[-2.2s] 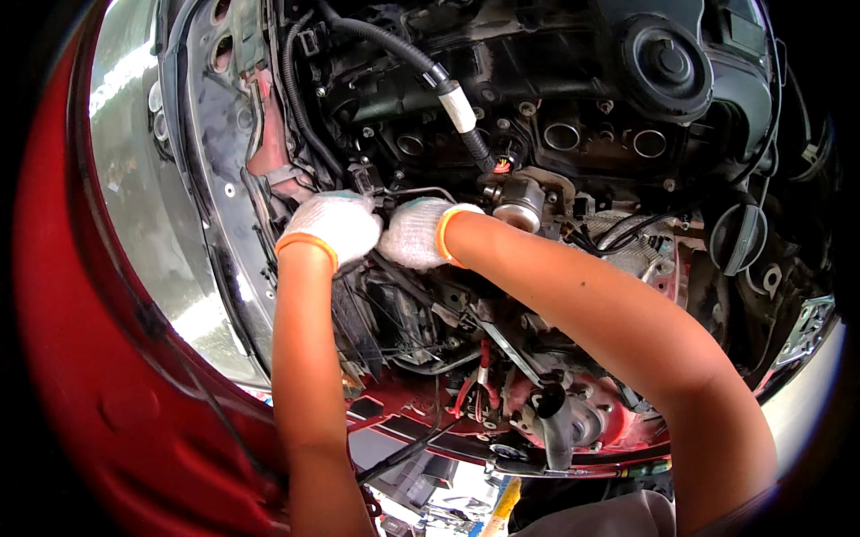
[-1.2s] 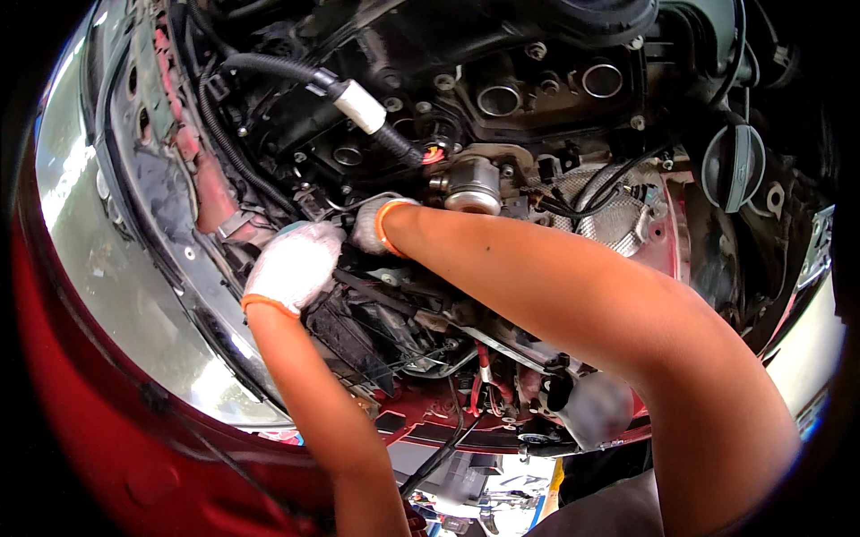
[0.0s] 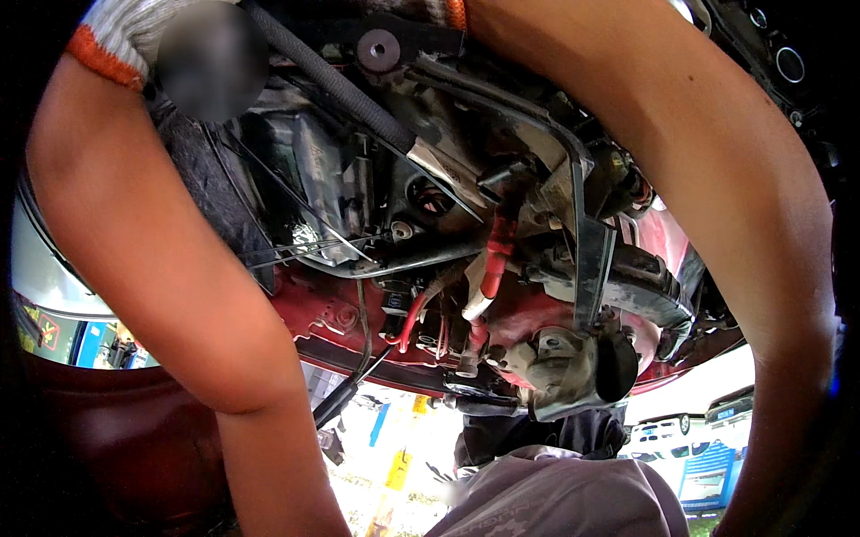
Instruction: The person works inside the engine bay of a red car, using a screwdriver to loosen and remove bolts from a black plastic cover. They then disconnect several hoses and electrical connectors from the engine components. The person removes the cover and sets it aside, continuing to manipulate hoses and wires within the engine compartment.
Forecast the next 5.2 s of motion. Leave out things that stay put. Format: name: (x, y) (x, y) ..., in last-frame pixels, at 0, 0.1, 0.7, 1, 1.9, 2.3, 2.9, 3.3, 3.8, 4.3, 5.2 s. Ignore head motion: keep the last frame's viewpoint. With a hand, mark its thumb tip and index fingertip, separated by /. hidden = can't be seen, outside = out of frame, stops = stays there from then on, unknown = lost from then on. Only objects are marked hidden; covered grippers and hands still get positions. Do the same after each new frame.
black sleeved cable with white tag: (343, 91) (335, 104) (305, 104) (311, 107) (300, 99) (303, 99) (295, 54) stops
left hand: outside outside outside (244, 9)/(244, 11) outside/(248, 13) outside/(242, 21) outside unknown
right hand: (329, 21)/(327, 17) (328, 28)/(324, 22) (311, 41)/(309, 45) (293, 44)/(294, 52) (289, 45)/(289, 54) (284, 47)/(282, 57) (276, 45)/(311, 54) (280, 47)/(336, 33) (273, 33)/(319, 35) (264, 27)/(287, 27) (243, 26)/(272, 36)

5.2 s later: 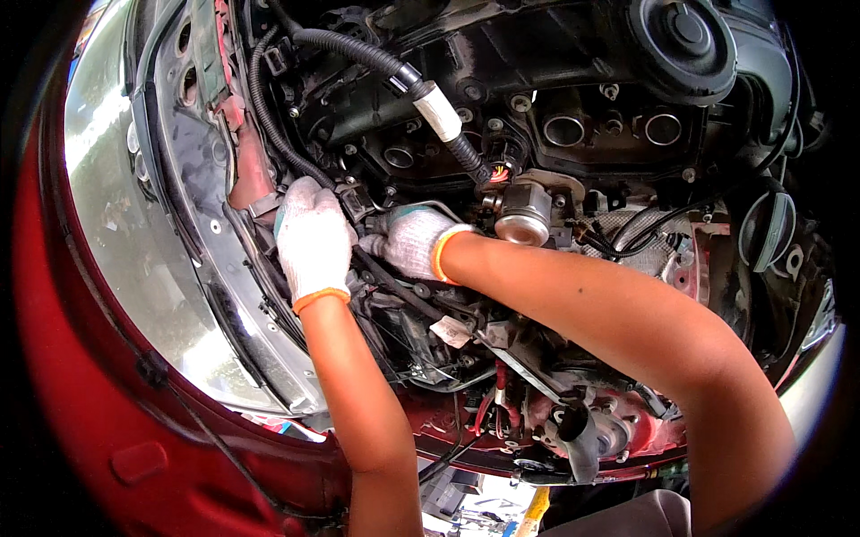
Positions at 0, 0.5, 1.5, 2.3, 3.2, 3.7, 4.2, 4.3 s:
black sleeved cable with white tag: (399, 287) (399, 287) (404, 300) hidden hidden (376, 326) stops
left hand: (322, 195)/(328, 204) (331, 198)/(327, 186) (364, 238)/(330, 208) (349, 218)/(293, 198) (329, 219)/(306, 204) (328, 218)/(311, 207) (328, 210)/(313, 205) (328, 210)/(312, 208)
right hand: (362, 245)/(380, 242) (353, 236)/(386, 242) (396, 258)/(396, 248) (301, 223)/(307, 211) (334, 183)/(318, 189) (378, 239)/(384, 218) (383, 252)/(383, 224) (386, 262)/(380, 222)

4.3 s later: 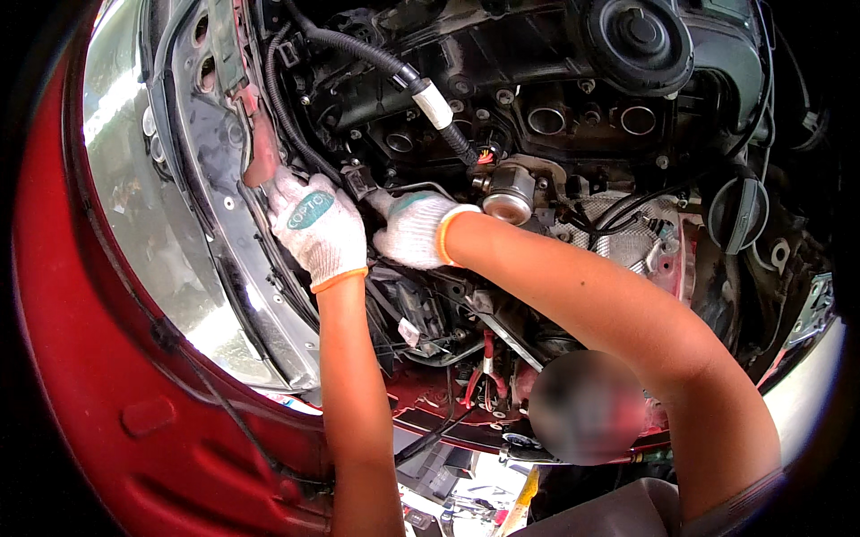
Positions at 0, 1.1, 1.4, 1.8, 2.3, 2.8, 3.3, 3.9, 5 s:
black sleeved cable with white tag: (380, 295) (380, 258) (378, 260) (362, 267) (348, 268) (368, 260) (373, 258) (384, 247) (356, 237)
left hand: (333, 191)/(319, 188) (339, 208)/(321, 184) (320, 186)/(297, 152) (337, 174)/(326, 169) (338, 174)/(336, 173) (345, 151)/(359, 160) (339, 156)/(350, 161) (346, 151)/(352, 162) (325, 152)/(332, 160)
right hand: (386, 239)/(381, 203) (392, 236)/(369, 204) (394, 234)/(371, 209) (393, 233)/(371, 206) (387, 229)/(383, 211) (435, 282)/(422, 247) unknown

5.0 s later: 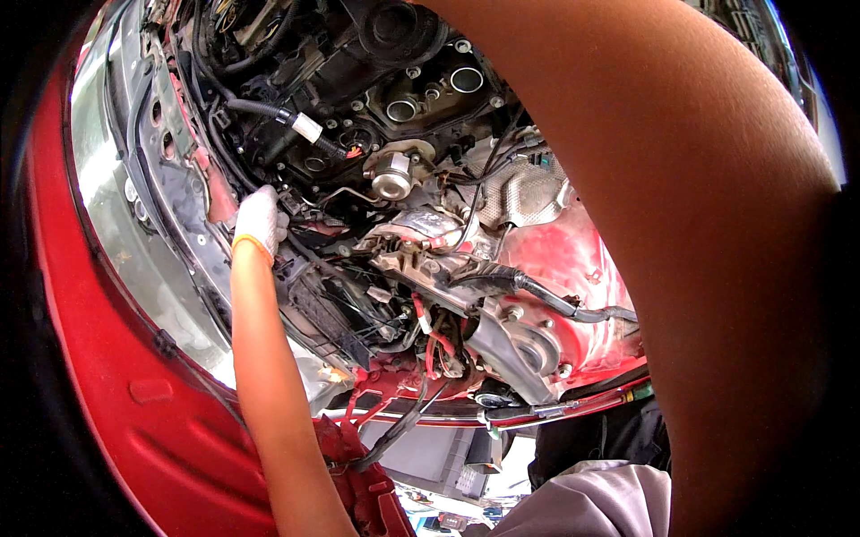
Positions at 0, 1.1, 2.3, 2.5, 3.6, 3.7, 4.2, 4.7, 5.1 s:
black sleeved cable with white tag: (309, 255) (310, 263) (326, 244) (305, 274) hidden hidden (246, 193) (250, 195) (243, 182)
left hand: (268, 190)/(275, 196) (282, 219)/(279, 220) (282, 206)/(288, 207) (284, 223)/(284, 225) (270, 253)/(256, 236) (267, 240)/(254, 223) (261, 204)/(257, 202) (261, 205)/(267, 209) (257, 201)/(263, 194)

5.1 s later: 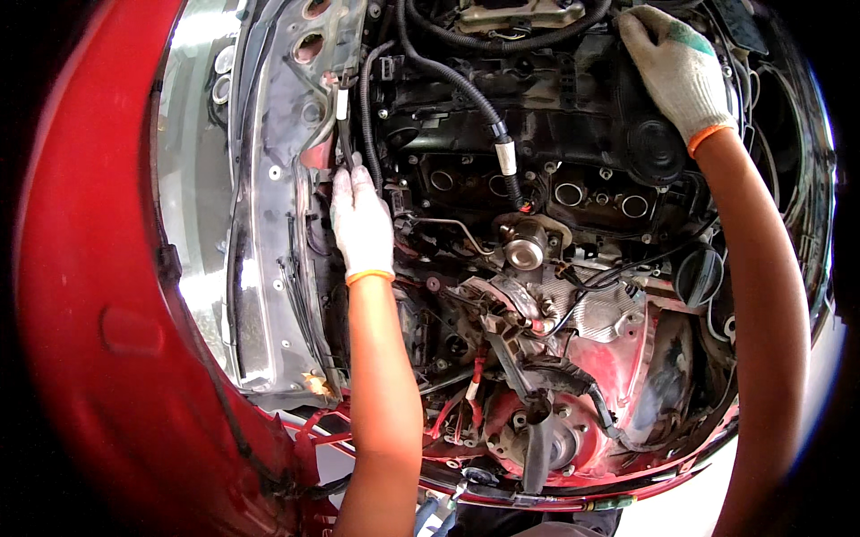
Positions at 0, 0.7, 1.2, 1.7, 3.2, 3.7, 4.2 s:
black sleeved cable with white tag: (345, 141) (351, 136) (361, 148) (354, 140) (345, 138) (356, 134) (355, 126)
left hand: (352, 171)/(354, 167) (358, 161)/(348, 160) (363, 184)/(346, 161) (359, 173)/(347, 156) (359, 158)/(338, 149) (372, 144)/(350, 132) (351, 149)/(339, 141)

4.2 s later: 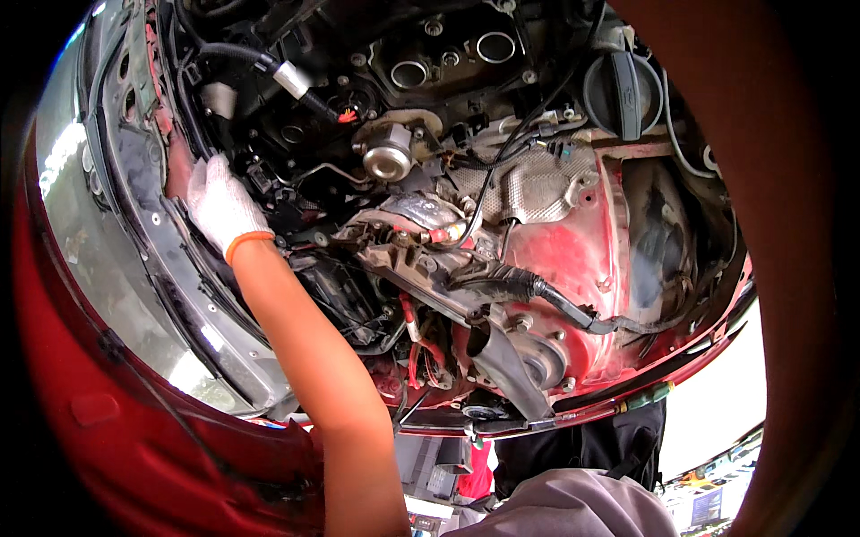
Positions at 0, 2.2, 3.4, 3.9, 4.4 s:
left hand: (214, 156)/(209, 154) (308, 188)/(300, 188) (311, 191)/(317, 177) (301, 188)/(312, 171) (239, 193)/(244, 186)

